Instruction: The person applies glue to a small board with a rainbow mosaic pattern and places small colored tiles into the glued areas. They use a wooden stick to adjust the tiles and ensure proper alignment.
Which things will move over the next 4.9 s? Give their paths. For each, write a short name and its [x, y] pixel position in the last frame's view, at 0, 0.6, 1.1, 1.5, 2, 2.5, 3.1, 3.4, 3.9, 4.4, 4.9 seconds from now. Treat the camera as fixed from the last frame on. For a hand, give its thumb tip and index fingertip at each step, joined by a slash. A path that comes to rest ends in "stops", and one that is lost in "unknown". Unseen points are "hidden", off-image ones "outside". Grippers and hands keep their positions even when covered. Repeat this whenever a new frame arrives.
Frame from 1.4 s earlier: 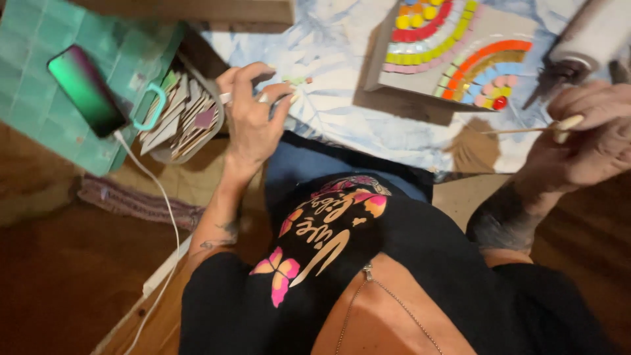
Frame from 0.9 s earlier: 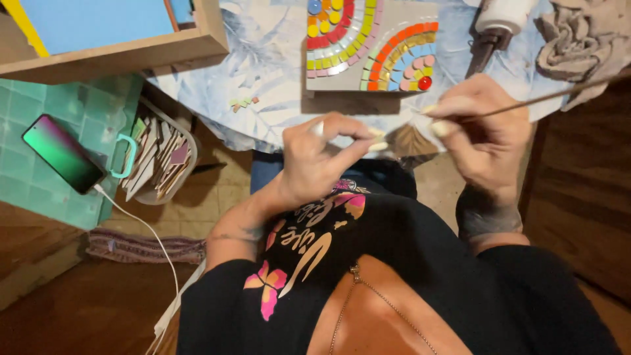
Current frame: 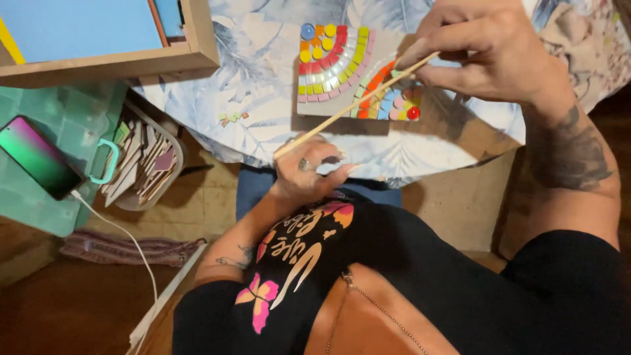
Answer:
thin wooden stick: [357, 104] [344, 122] [425, 90] [517, 53] [496, 47] [498, 47] [499, 54] [497, 61] [500, 59] stops
small pale green tile: [387, 101] [374, 72] stops
left hand: [352, 163]/[343, 158] [343, 144]/[335, 143] [339, 144]/[329, 144] [343, 146]/[335, 135] [342, 148]/[334, 136] stops
right hand: [413, 72]/[402, 58] [396, 67]/[377, 56] unknown

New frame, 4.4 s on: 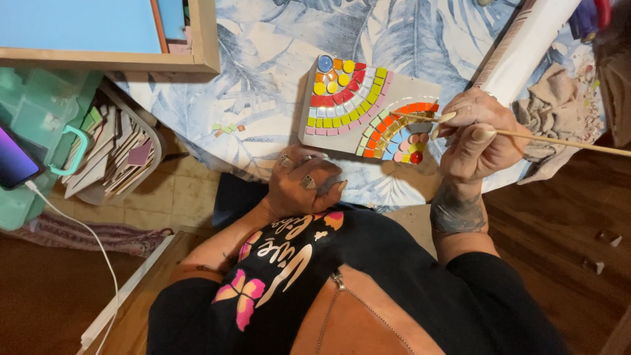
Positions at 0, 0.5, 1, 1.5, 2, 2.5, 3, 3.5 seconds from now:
right hand: [484, 132]/[447, 117] [486, 133]/[447, 120] [473, 139]/[438, 128] [471, 139]/[436, 128] [481, 137]/[443, 127] [483, 136]/[451, 122] [480, 135]/[446, 122] [486, 144]/[445, 133]

